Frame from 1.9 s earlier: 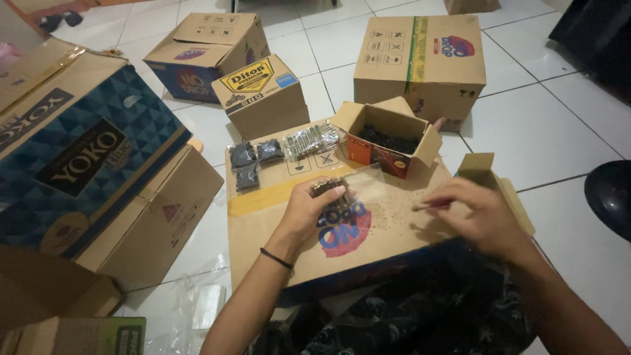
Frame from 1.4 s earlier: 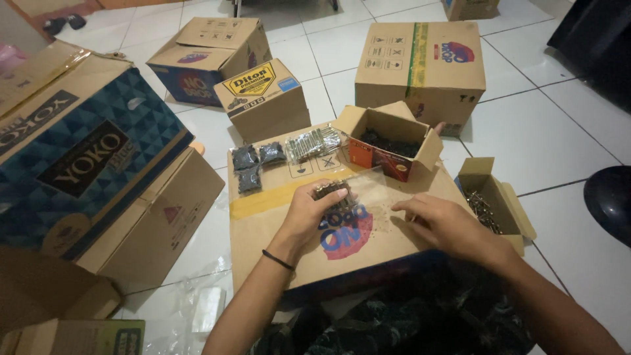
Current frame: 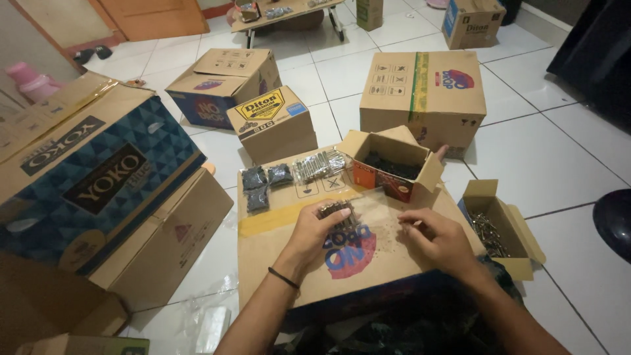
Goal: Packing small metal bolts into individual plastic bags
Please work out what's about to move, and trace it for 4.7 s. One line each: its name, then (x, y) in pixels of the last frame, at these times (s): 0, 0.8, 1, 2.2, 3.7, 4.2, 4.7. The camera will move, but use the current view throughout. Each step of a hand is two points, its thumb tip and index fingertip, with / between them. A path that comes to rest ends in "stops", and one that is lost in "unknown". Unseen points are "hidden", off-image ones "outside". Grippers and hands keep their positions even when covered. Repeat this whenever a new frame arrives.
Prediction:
left hand: (362, 213)/(358, 212) (361, 212)/(357, 212) (361, 212)/(357, 212) (357, 213)/(354, 213) (359, 214)/(356, 212) (359, 212)/(355, 211) (350, 205)/(348, 203)

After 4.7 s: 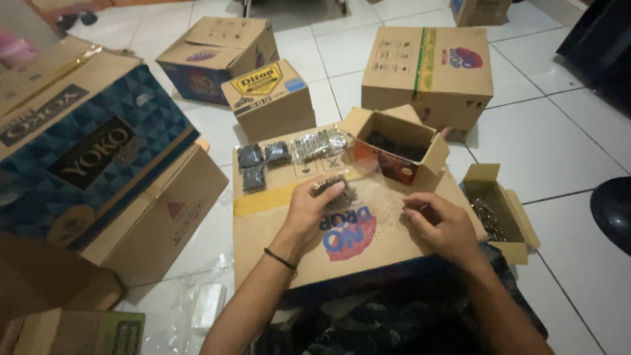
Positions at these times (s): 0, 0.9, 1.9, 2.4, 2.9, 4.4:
small metal bolt: (404, 205) (404, 206) (405, 204) (406, 204) (406, 204) (387, 179)
left hand: (353, 187)/(350, 185) (347, 179)/(346, 182) (345, 178)/(345, 175) (350, 186)/(341, 175) (348, 187)/(344, 175) (355, 191)/(351, 178)
right hand: (409, 213)/(406, 199) (409, 212)/(405, 196) (409, 211)/(407, 196) (411, 211)/(406, 197) (410, 211)/(408, 194) (392, 169)/(402, 155)

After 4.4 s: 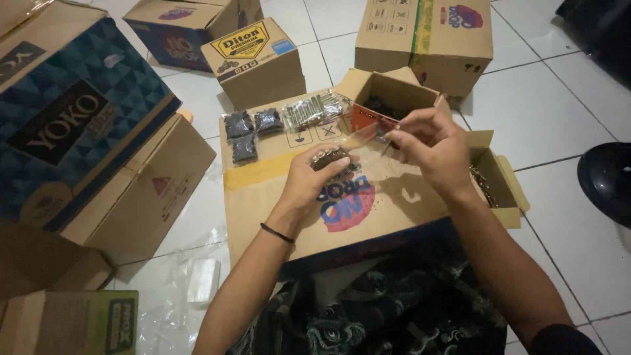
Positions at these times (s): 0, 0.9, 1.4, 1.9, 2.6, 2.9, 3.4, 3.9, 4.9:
small metal bolt: (386, 147) (382, 147) (368, 152) (366, 153) (361, 156) (356, 158) hidden hidden hidden
left hand: (353, 161)/(348, 147) (346, 156)/(342, 142) (351, 157)/(347, 143) (353, 159)/(349, 145) (349, 159)/(344, 144) (355, 159)/(350, 145) (357, 162)/(351, 146) (359, 165)/(355, 155) (350, 163)/(352, 161)
right hand: (392, 137)/(403, 121) (385, 138)/(391, 125) (377, 146)/(376, 127) (380, 143)/(381, 127) (372, 145)/(369, 134) (370, 154)/(361, 135) (370, 155)/(357, 143) (369, 160)/(354, 149) (480, 184)/(485, 184)

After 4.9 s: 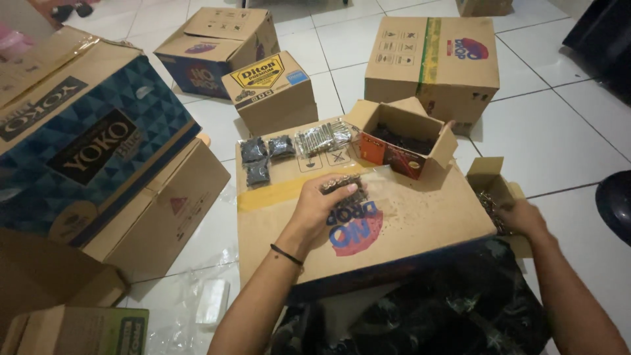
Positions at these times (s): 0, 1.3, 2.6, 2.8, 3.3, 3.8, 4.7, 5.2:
small metal bolt: hidden hidden hidden hidden hidden (498, 210) (412, 189) (394, 176)
right hand: (491, 209)/(497, 209) (494, 228)/(499, 229) (489, 218)/(489, 221) (485, 219)/(491, 219) (482, 219)/(488, 223) (498, 211)/(496, 212) (419, 191)/(418, 179) (396, 175)/(406, 150)

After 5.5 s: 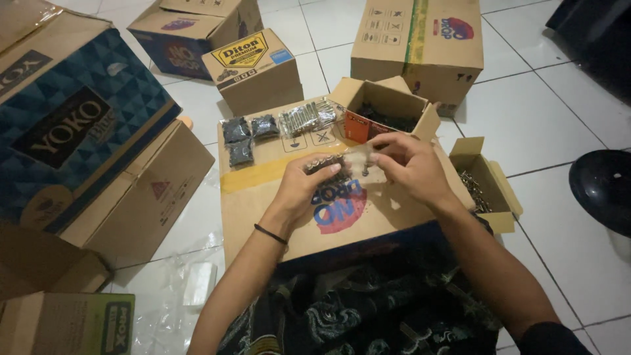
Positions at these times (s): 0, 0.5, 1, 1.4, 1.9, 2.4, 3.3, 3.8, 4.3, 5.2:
clear plastic bag of bolts: (333, 168) (331, 165) (331, 165) (330, 165) (331, 168) (331, 169) (332, 184) (330, 187) stops
small metal bolt: (366, 166) (357, 163) (356, 158) (350, 158) hidden hidden hidden hidden hidden hidden
right hand: (372, 157)/(370, 139) (364, 158)/(372, 146) (363, 150)/(358, 139) (352, 157)/(347, 147) (357, 169)/(348, 154) (355, 170)/(350, 159) (352, 184)/(345, 179) (346, 190)/(343, 178) (346, 196)/(345, 185) (349, 188)/(350, 185)

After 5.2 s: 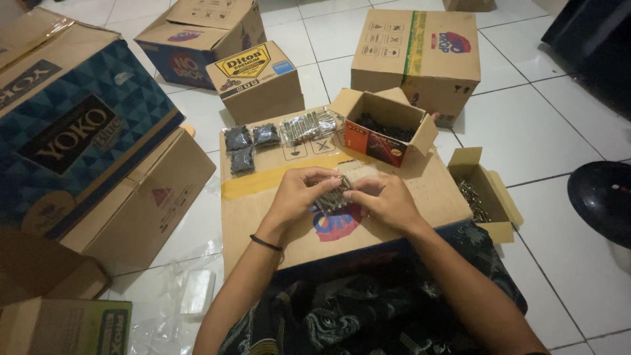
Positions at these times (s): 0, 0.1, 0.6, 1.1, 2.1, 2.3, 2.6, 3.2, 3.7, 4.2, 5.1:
clear plastic bag of bolts: (332, 196) (332, 195) (334, 211) stops
left hand: (338, 184)/(340, 171) (343, 186)/(345, 172) (348, 187)/(332, 190) (348, 183)/(332, 188) (347, 184)/(330, 193) stops
right hand: (347, 195)/(348, 192) (345, 196)/(345, 193) (344, 207)/(341, 201) (342, 204)/(340, 200) (464, 216)/(476, 218) (462, 212)/(472, 210) (459, 203)/(468, 196) (438, 312)/(451, 314) (459, 259)/(506, 155) (465, 249)/(535, 144) (470, 195)/(478, 198)

